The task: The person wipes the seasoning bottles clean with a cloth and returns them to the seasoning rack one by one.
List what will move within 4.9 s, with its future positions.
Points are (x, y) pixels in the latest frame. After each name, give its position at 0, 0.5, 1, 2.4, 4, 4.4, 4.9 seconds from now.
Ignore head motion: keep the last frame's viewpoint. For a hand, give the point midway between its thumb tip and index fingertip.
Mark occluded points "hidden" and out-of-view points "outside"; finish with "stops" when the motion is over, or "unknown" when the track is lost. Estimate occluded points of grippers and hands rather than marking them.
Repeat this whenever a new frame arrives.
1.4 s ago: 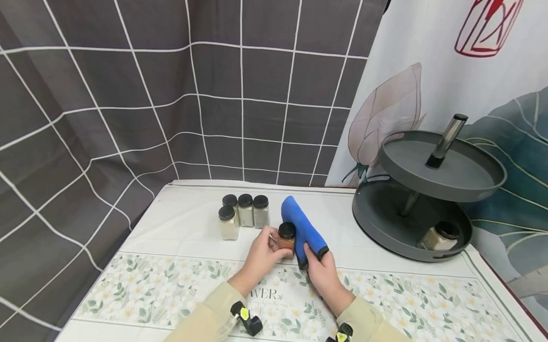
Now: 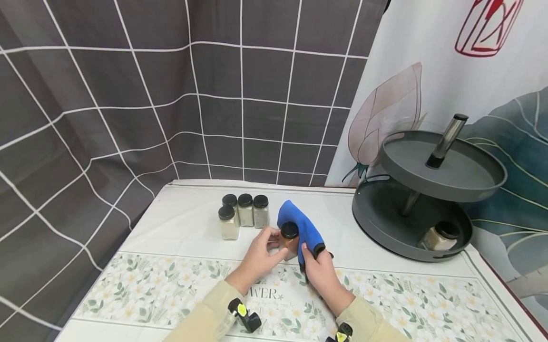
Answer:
orange spice jar with black lid: (289, 238) (288, 239) (288, 239) (264, 190) (266, 195) (276, 206) (276, 220)
blue cloth with black trim: (303, 230) (303, 229) (302, 228) (305, 207) hidden (308, 214) (305, 229)
left hand: (289, 243) (288, 246) (291, 240) (266, 189) (273, 194) (288, 209) (286, 213)
right hand: (311, 239) (309, 240) (308, 240) (319, 206) unknown

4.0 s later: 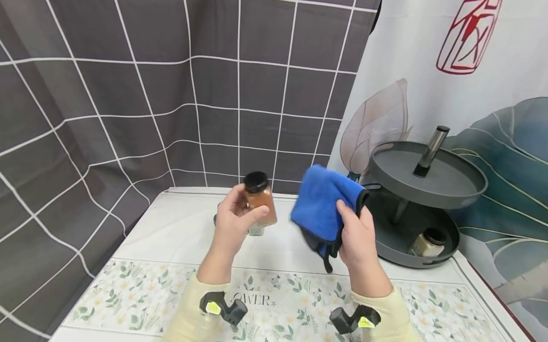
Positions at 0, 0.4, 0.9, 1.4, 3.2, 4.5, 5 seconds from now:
orange spice jar with black lid: (260, 199) (269, 209) (269, 222) (273, 225) (285, 217) (387, 229) (407, 238)
blue cloth with black trim: hidden (300, 216) (297, 231) (299, 238) (296, 268) stops
beige spice jar with black lid: (428, 244) (428, 244) (428, 244) (428, 244) (428, 244) (428, 244) (449, 238)
left hand: (267, 198) (281, 212) (279, 216) (283, 224) (286, 215) (208, 212) (207, 215)

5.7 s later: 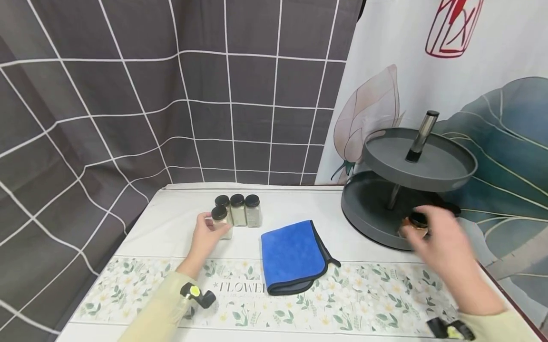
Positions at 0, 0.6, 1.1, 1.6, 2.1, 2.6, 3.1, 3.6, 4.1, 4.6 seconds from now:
blue cloth with black trim: (294, 256) (290, 247) (303, 230) (290, 235) (293, 235) (293, 235) (288, 237) (291, 235) stops
cream powder jar with black lid: (221, 222) (241, 235) (279, 234) (270, 233) (275, 237) stops
left hand: (221, 220) (246, 235) (285, 233) (279, 233) (279, 234) (282, 236) (281, 238) stops
right hand: (397, 224) (291, 256) (311, 233) (292, 239) (293, 240) (294, 240) (288, 240) (292, 239) (292, 236) (295, 235)

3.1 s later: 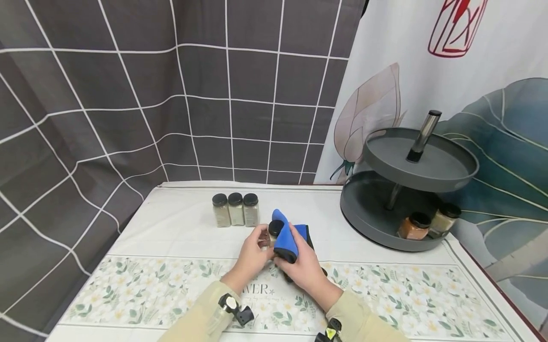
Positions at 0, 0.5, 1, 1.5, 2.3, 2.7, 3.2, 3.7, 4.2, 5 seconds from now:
blue cloth with black trim: (288, 237) (290, 235) (290, 233) (291, 232) (292, 227) (295, 224) stops
right hand: (287, 241) (291, 239) (291, 236) (294, 235) (297, 230) stops

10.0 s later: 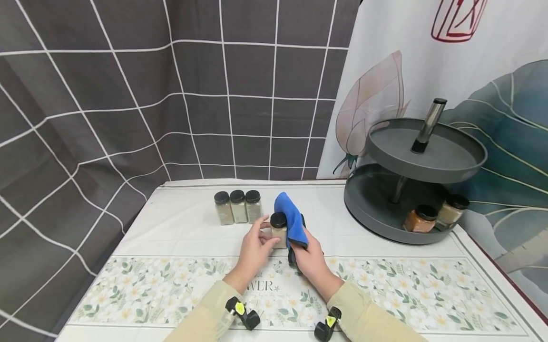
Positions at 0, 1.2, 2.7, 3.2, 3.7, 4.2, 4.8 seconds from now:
blue cloth with black trim: (292, 221) (290, 224) (306, 196) (311, 200) (306, 206) (322, 180) (299, 205)
cream powder jar with black lid: (278, 230) (274, 230) (261, 186) (267, 191) (270, 189) (263, 193) (263, 203)
left hand: (278, 229) (278, 234) (266, 182) (273, 188) (277, 187) (270, 195) (276, 204)
right hand: (297, 229) (294, 231) (316, 187) (318, 186) (319, 184) (328, 184) (295, 205)

